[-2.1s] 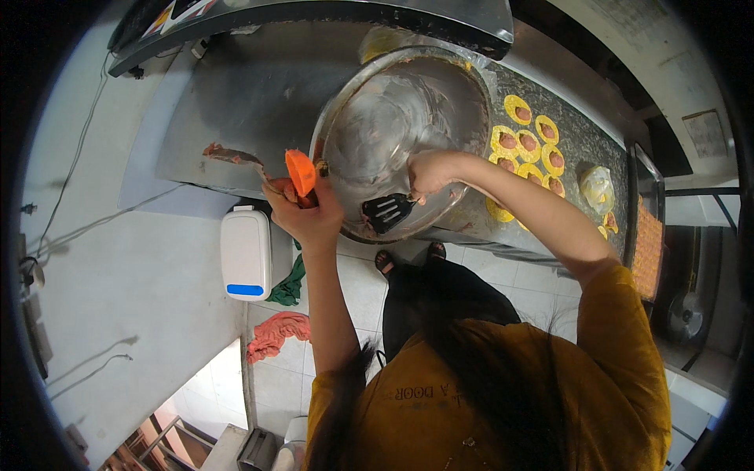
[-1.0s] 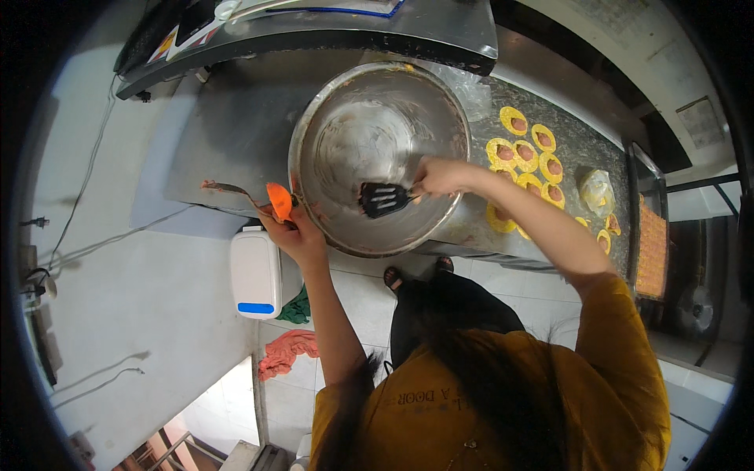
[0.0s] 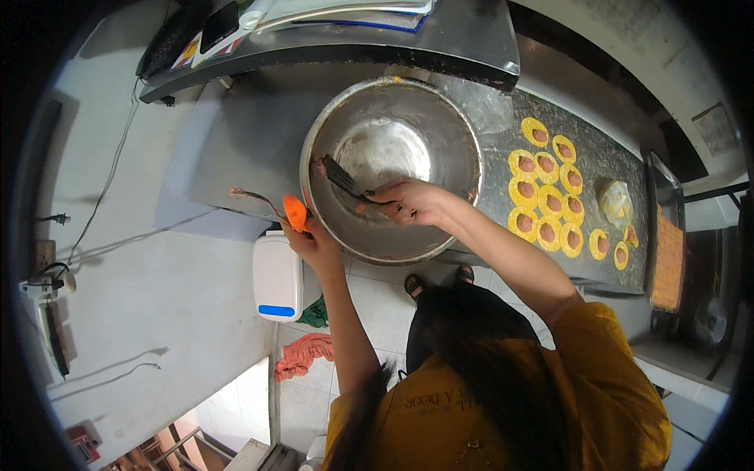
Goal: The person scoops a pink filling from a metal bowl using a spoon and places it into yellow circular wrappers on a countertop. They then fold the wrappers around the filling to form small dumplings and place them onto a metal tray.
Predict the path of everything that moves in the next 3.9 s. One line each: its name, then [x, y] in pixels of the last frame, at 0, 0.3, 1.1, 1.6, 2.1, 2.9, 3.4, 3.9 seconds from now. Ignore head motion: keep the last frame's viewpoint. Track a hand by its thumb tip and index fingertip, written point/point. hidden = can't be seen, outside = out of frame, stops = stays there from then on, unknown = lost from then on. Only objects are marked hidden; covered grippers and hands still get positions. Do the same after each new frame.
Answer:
black slotted spatula: [348, 184] [372, 162] [598, 185] [639, 230] [634, 258] [640, 237] stops
metal spoon: [259, 198] [267, 200] [371, 164] [373, 167] [627, 234] [640, 238] [630, 229] [631, 227]
orange plastic scoop: [295, 213] [296, 209] [393, 182] [398, 204] [409, 200] stops
left hand: [308, 213]/[291, 202] [309, 213]/[302, 208] [382, 206]/[374, 205] [373, 197]/[370, 186] [610, 250]/[606, 248] [634, 244]/[632, 238] [620, 238]/[618, 234] [620, 235]/[617, 231]
right hand: [371, 197]/[364, 209] [398, 180]/[389, 191] [605, 211]/[593, 215] [642, 250]/[635, 254] [644, 270]/[641, 263] [649, 250]/[649, 240] stops

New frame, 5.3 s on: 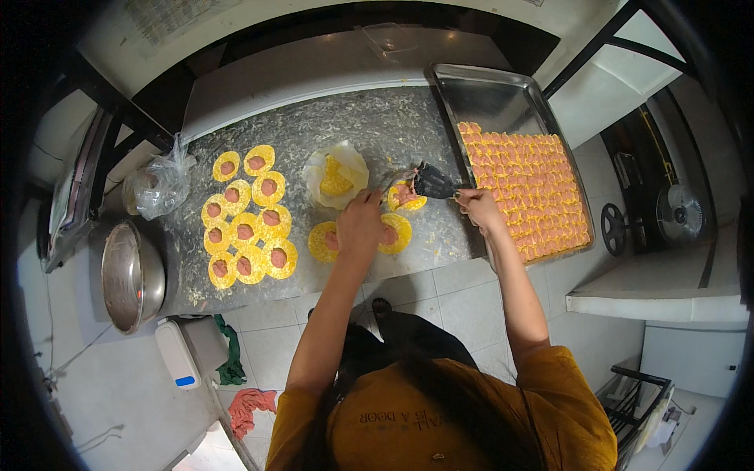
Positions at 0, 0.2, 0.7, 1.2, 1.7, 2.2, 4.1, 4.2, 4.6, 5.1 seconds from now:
black slotted spatula: [438, 184] [439, 184] [438, 182] [435, 187] [437, 184] [440, 179] [431, 184] [430, 184] [420, 188] [439, 191]
metal spoon: [398, 179] [397, 180] [393, 188] [391, 181] [394, 187] [399, 196] [396, 189] stops
left hand: [373, 209]/[377, 193] [371, 212]/[375, 198] [373, 214]/[377, 202] [370, 210]/[371, 202] [378, 220]/[375, 206] [380, 218]/[378, 213] [375, 207]/[375, 205] [376, 207]/[375, 205] [385, 222]/[380, 209] [380, 217]/[373, 205]

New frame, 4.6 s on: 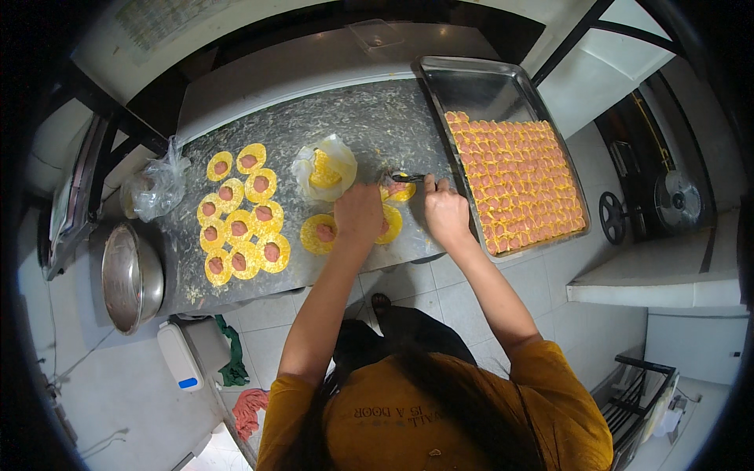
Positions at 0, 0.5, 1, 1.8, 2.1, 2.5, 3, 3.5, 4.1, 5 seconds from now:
black slotted spatula: [409, 178] [428, 179] [425, 185] [422, 168] [419, 176] [421, 172] [433, 164] [341, 142] [126, 256] [136, 246]
metal spoon: [386, 178] [383, 176] [394, 189] [392, 189] [394, 189] [393, 188] [372, 183] [218, 222] [127, 293] [120, 259]
left hand: [375, 212]/[369, 200] [369, 208]/[362, 197] [381, 220]/[375, 208] [366, 209]/[369, 199] [366, 209]/[372, 197] [366, 210]/[371, 198] [344, 206]/[349, 197] [203, 278]/[209, 269] [117, 310]/[119, 305] [109, 243]/[111, 238]
right hand: [435, 195]/[435, 179] [449, 190]/[451, 189] [449, 191]/[453, 188] [456, 189]/[438, 170] [451, 193]/[430, 176] [452, 188]/[433, 171] [459, 172]/[455, 156] [371, 154]/[359, 140] [123, 247]/[120, 241] [126, 238]/[128, 236]

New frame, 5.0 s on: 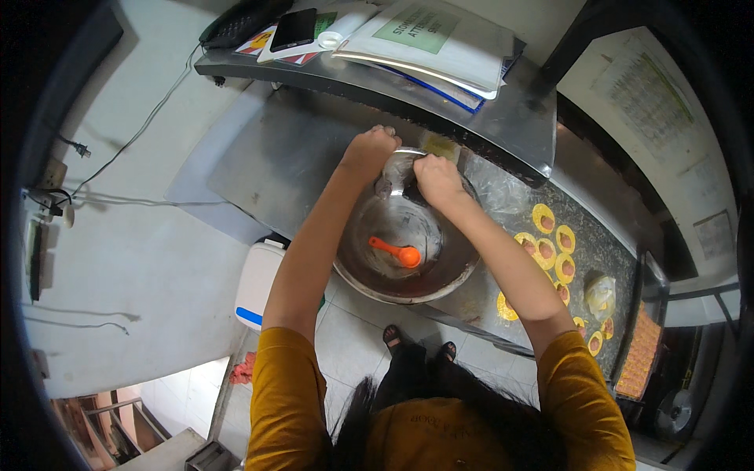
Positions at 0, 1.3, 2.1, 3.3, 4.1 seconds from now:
metal spoon: [383, 179] [388, 174] [391, 165] [391, 165] hidden
orange plastic scoop: [401, 253] [407, 237] [418, 248] [403, 186] [403, 186]
left hand: [389, 149]/[392, 146] [391, 138]/[394, 137] [371, 156]/[374, 131] [533, 324]/[544, 317] [588, 314]/[587, 309]
right hand: [424, 175]/[424, 173] [403, 239]/[400, 238] [405, 227]/[412, 217] [597, 310]/[599, 306] [597, 331]/[597, 331]

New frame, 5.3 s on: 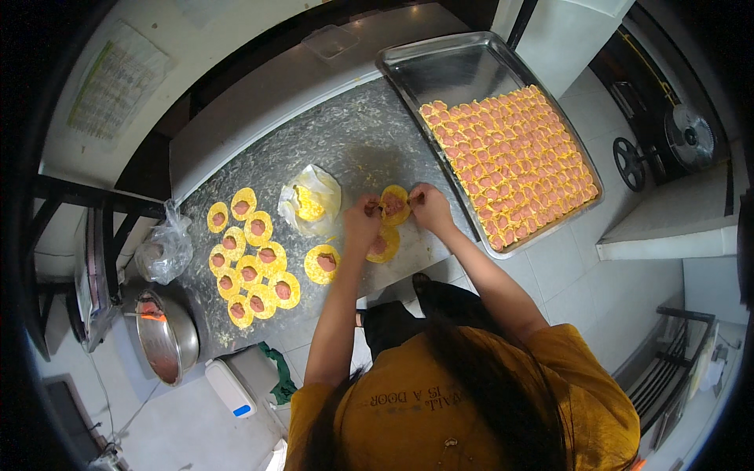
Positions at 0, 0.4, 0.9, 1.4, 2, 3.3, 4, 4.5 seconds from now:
yellow wrapper with pink filling: [395, 205] [409, 207] [412, 209] [413, 204] [423, 244] [431, 240] stops
left hand: [376, 210]/[375, 198] [399, 210]/[402, 203] [396, 213]/[390, 197] [403, 213]/[397, 203] [412, 254]/[410, 233] [427, 248]/[421, 238] [430, 245]/[428, 233] [429, 247]/[428, 233]
right hand: [415, 202]/[412, 198] [423, 196]/[422, 191] [426, 205]/[418, 196] [420, 215]/[419, 194] [432, 249]/[420, 228] [442, 241]/[434, 230] [443, 242]/[438, 230] [443, 246]/[439, 233]

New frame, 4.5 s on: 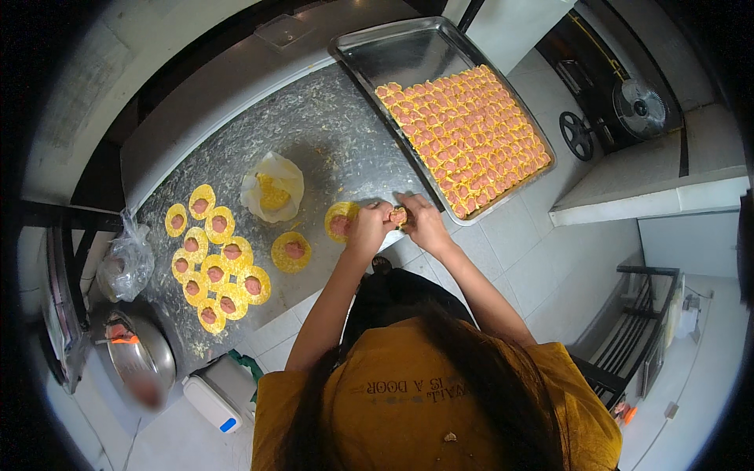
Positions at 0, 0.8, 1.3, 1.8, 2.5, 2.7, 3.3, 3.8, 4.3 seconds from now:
yellow wrapper with pink filling: [398, 215] [403, 215] [403, 216] [404, 206] [399, 89] [396, 88] [398, 88] [395, 86] hidden
left hand: [393, 223]/[392, 209] [397, 222]/[395, 208] [395, 222]/[394, 208] [386, 227]/[382, 211] [388, 300]/[380, 290] [398, 296]/[388, 289] [399, 298]/[389, 293] [401, 295]/[389, 293] [344, 265]/[335, 263]
right hand: [407, 221]/[402, 208] [409, 217]/[407, 204] [410, 221]/[406, 200] [409, 211]/[399, 200] [397, 91]/[389, 91] [390, 90]/[382, 92] [397, 86]/[388, 86] [395, 85]/[386, 84] [374, 107]/[363, 104]

